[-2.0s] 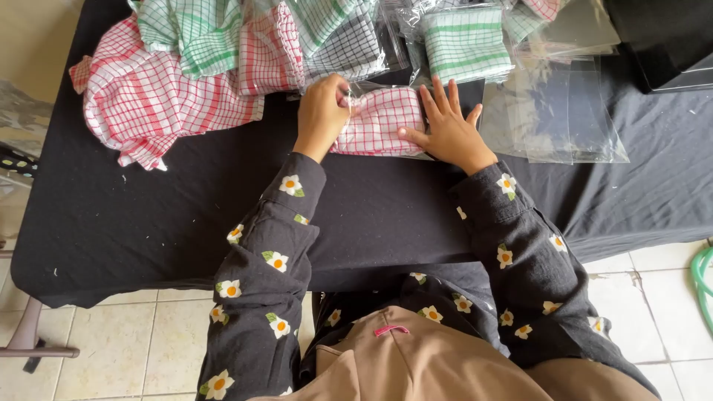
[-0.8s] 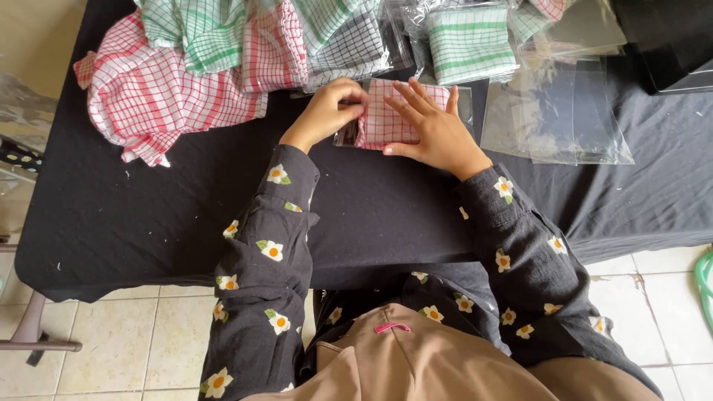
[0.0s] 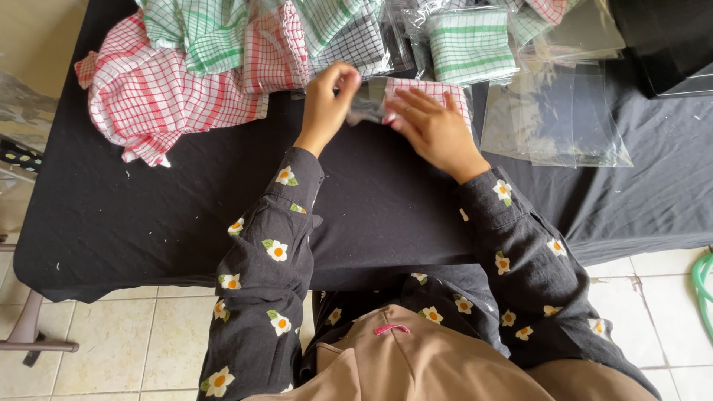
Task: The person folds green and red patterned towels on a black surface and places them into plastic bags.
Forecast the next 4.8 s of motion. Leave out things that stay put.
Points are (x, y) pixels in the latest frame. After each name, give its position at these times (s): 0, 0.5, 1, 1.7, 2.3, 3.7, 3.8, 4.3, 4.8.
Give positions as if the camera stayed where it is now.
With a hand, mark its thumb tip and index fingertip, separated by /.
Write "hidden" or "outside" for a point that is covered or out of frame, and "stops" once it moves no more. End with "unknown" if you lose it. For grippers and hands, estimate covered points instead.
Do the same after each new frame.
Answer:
red checked towel in clear plastic bag: (423, 105) (425, 87) (335, 54) (364, 8) stops
green checked towel: (214, 33) (214, 33) (214, 33) (200, 24) (256, 45) (382, 72) (375, 71) (392, 80) (380, 124)
left hand: (359, 74)/(359, 79) (402, 114)/(404, 96) (319, 67)/(306, 43) (207, 47)/(159, 32) (378, 83)/(390, 56) (277, 78)/(269, 38) (294, 83)/(278, 32) (290, 81)/(309, 54) (266, 57)/(259, 36)
right hand: (393, 124)/(386, 105) (493, 52)/(441, 35) (470, 66)/(445, 57) (457, 72)/(440, 63) (434, 86)/(435, 61) (550, 57)/(546, 46) (502, 59)/(526, 44) (371, 145)/(362, 125) (466, 153)/(453, 159)

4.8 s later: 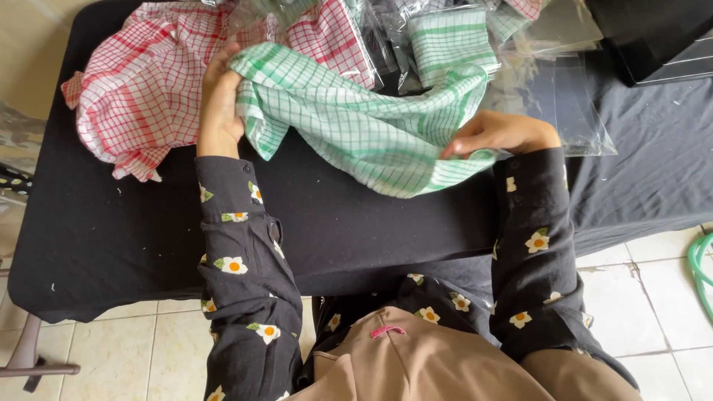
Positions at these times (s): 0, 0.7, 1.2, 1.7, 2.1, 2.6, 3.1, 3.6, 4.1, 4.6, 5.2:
green checked towel: (365, 128) (376, 99) (369, 98) (377, 88) (373, 107) (374, 139) (378, 147) (372, 121) (370, 125) (375, 136) (370, 137)
left hand: (250, 68)/(242, 48) (263, 69)/(229, 20) (285, 163)/(291, 132) (298, 104)/(289, 98) (296, 158)/(299, 149) (273, 134)/(251, 118) (272, 95)/(255, 102) (242, 64)/(247, 57) (242, 98)/(242, 105) (266, 145)/(242, 139) (261, 148)/(248, 150)
right hand: (453, 151)/(441, 158) (467, 63)/(505, 19) (414, 216)/(402, 182) (433, 167)/(434, 157) (460, 135)/(456, 116) (509, 186)/(492, 157) (470, 81)/(514, 35) (504, 49)/(509, 24) (507, 89)/(532, 72) (494, 197)/(516, 211) (468, 114)/(479, 115)

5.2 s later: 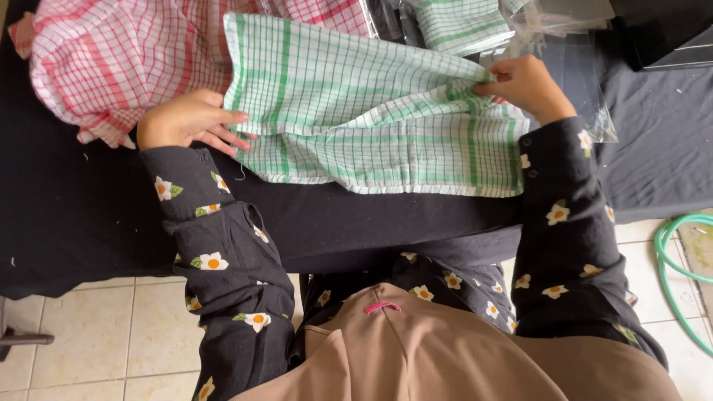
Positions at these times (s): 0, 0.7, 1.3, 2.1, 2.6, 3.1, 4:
green checked towel: (370, 111) (373, 110) (379, 117) (374, 133) (373, 144) (376, 149) (366, 116)
left hand: (250, 117)/(236, 119) (240, 110)/(224, 119) (242, 127)/(230, 134) (216, 146)/(180, 171) (218, 182)/(204, 203) (239, 84)/(247, 82) (203, 40)/(202, 39)
right hand: (473, 91)/(484, 93) (461, 95)/(448, 91) (495, 181)/(502, 172) (513, 187)/(493, 183) (507, 204)/(506, 201) (484, 128)/(498, 109) (517, 47)/(533, 45)

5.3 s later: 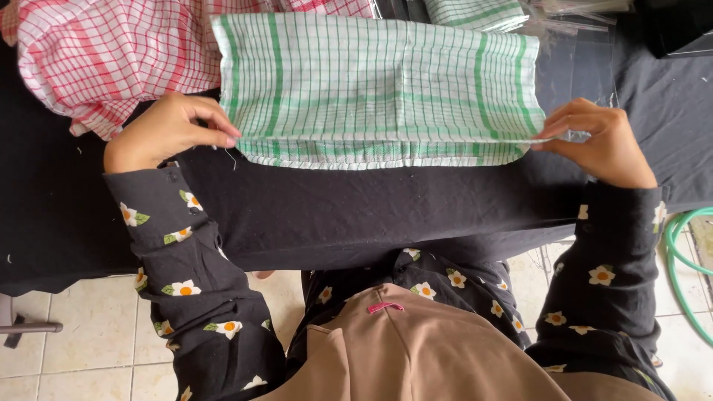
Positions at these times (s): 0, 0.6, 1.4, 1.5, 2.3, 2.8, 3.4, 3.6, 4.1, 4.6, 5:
green checked towel: (381, 95) (381, 97) (380, 98) (380, 96) (381, 93) (382, 98) (387, 41) (386, 94) (385, 106) (449, 101) (431, 103)
left hand: (234, 144)/(239, 139) (235, 27)/(193, 7) (234, 48)/(228, 47) (235, 47)/(229, 45) (210, 93)/(218, 93) (230, 69)/(221, 57) (216, 44)/(202, 29) (209, 97)/(226, 96) (259, 131)/(228, 53) (376, 63)/(357, 5) (397, 132)/(410, 66)
right hand: (534, 152)/(535, 140) (504, 53)/(534, 18) (507, 58)/(527, 55) (512, 51)/(531, 43) (538, 100)/(537, 90) (532, 74)/(538, 53) (593, 42)/(589, 31) (581, 90)/(548, 88) (575, 65)/(548, 60) (399, 46)/(379, 41) (408, 67)/(419, 30)

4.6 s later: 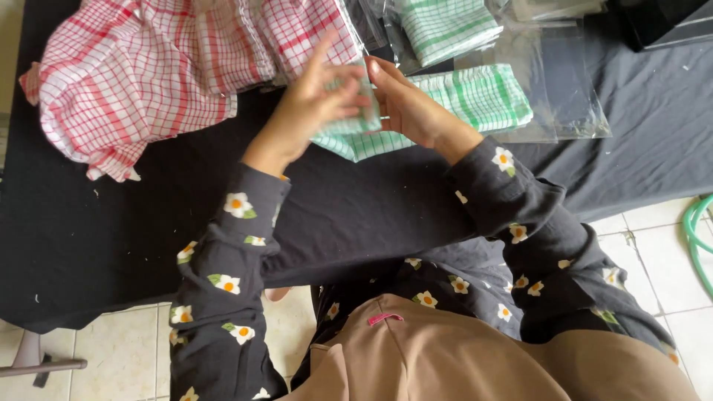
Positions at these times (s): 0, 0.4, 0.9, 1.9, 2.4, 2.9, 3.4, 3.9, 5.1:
green checked towel: (429, 109) (418, 111) (417, 111) (401, 74) (403, 95) (407, 108) (387, 115) stops
clear plastic bag: (540, 85) (540, 85) (540, 85) (540, 85) (540, 85) (518, 85) (517, 82) (438, 33) (368, 77)
left hand: (355, 82)/(335, 31) (387, 143)/(389, 80) (341, 172)/(355, 113) (394, 137)/(378, 70) (383, 139)/(407, 96) (380, 121)/(386, 91) (369, 111)/(376, 100) (357, 96)/(355, 57) (353, 92)/(333, 102)
right hand: (375, 64)/(359, 61) (389, 81)/(396, 46) (395, 107)/(395, 62) (409, 87)/(388, 66) (433, 67)/(446, 26) (526, 42)/(532, 31) (524, 56)/(531, 50) (442, 25)/(445, 36) (392, 79)/(386, 82)

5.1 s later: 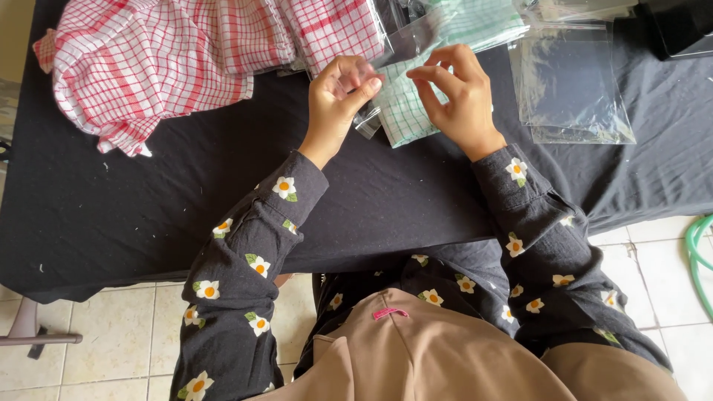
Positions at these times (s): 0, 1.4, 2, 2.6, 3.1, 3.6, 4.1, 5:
green checked towel: (412, 106) (412, 106) (412, 106) (426, 103) (457, 104) (471, 60) (412, 76) (384, 117)
clear plastic bag: (407, 61) (403, 78) (412, 85) (319, 54) (327, 51) (319, 51) (307, 52) (337, 42)
left hand: (377, 81)/(356, 90) (330, 58)/(364, 64) (359, 84)/(382, 60) (343, 62)/(301, 12) (334, 57)/(318, 35) (323, 52)/(304, 25) (330, 55)/(312, 19) (345, 71)/(352, 29)
right hand: (417, 71)/(411, 74) (427, 63)/(408, 38) (423, 62)/(405, 50) (404, 100)/(415, 68) (459, 112)/(469, 48) (477, 26)/(481, 14) (421, 64)/(409, 53) (408, 70)/(380, 87)

